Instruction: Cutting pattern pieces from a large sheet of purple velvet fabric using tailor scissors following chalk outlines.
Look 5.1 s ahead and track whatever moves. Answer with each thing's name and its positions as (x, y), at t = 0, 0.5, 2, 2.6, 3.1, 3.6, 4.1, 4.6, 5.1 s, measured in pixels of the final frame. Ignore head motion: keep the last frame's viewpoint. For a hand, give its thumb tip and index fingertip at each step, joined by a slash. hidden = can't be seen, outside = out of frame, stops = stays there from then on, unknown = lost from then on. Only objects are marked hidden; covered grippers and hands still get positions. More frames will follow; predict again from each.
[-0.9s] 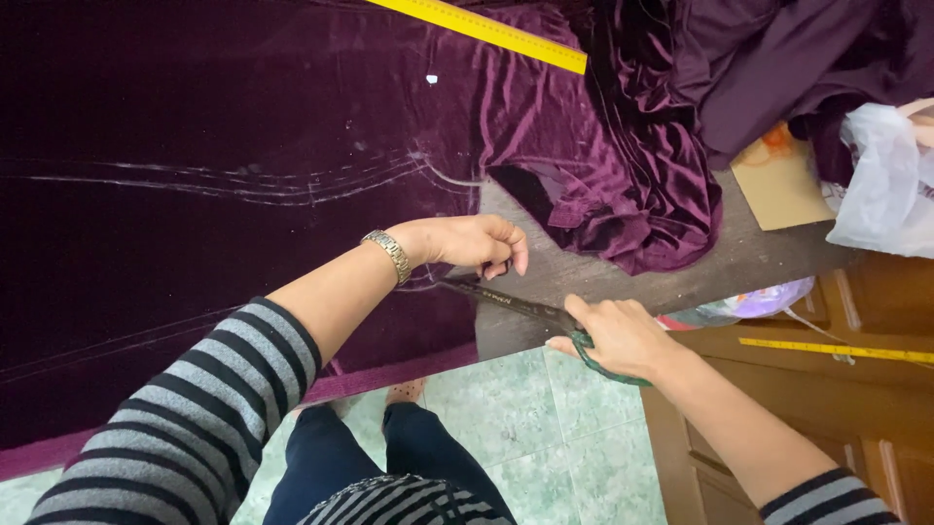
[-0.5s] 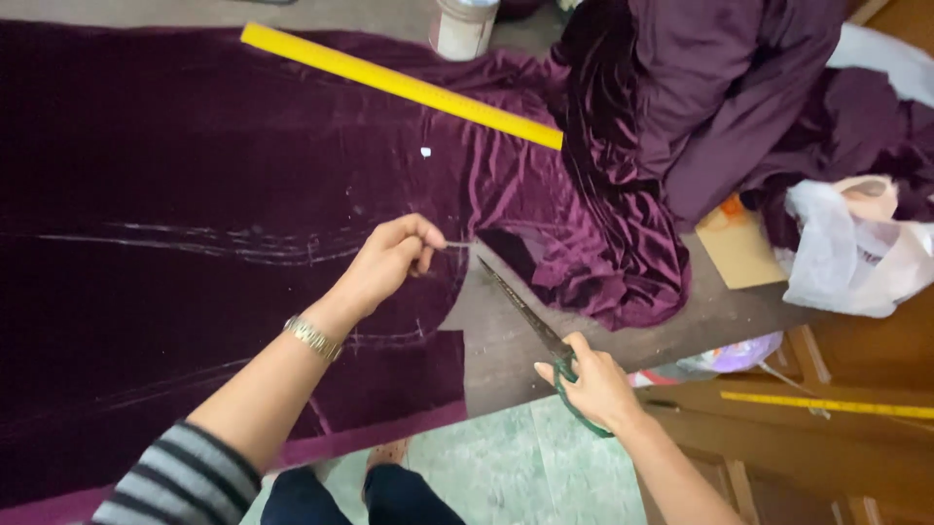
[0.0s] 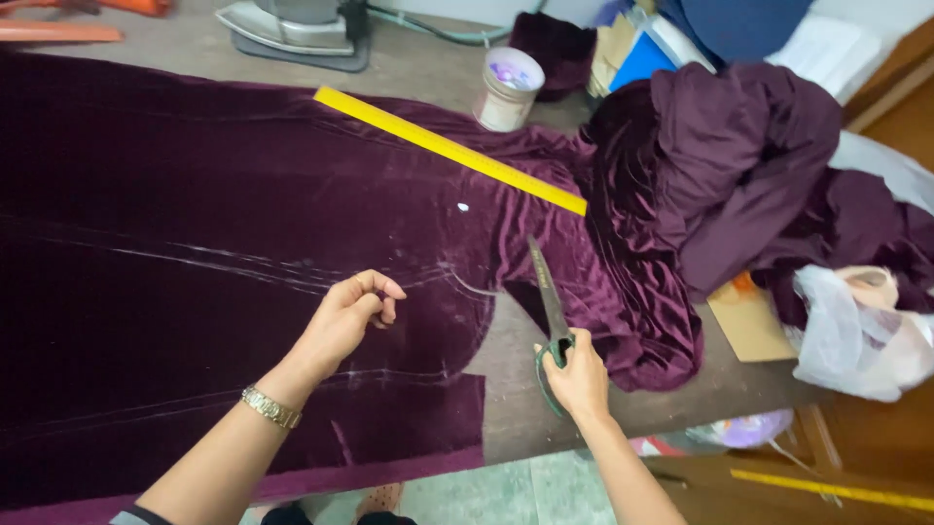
long purple velvet strip: (161, 455) (161, 455) (161, 455) (161, 455) (161, 455) (161, 455) outside outside outside
small purple velvet scrap: (376, 316) (378, 304) (203, 49) stops
left hand: (379, 303)/(402, 293) (327, 287)/(352, 279) outside (2, 464)/(28, 417) outside outside outside outside outside
right hand: (546, 356)/(569, 336) (528, 333)/(544, 313) (179, 14)/(207, 22) (417, 410)/(440, 396) (250, 464)/(342, 414) (290, 449)/(351, 410) (212, 467)/(233, 440) outside outside

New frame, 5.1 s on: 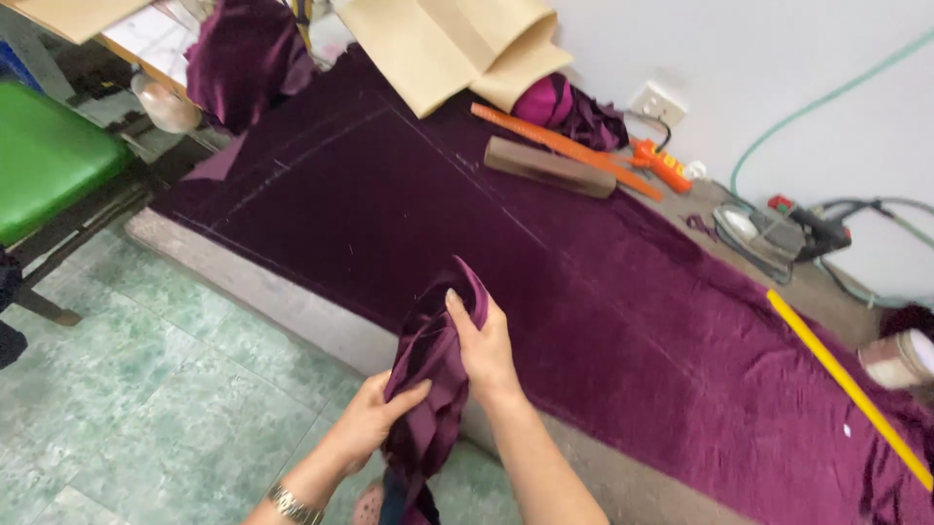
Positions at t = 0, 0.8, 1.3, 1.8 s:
long purple velvet strip: (433, 372) (446, 163) (540, 90) (604, 96)
left hand: (430, 387)/(434, 387) (403, 203)/(415, 198) unknown
right hand: (446, 296)/(449, 284) (442, 180)/(436, 161) (557, 110)/(560, 81) (672, 61)/(689, 49)

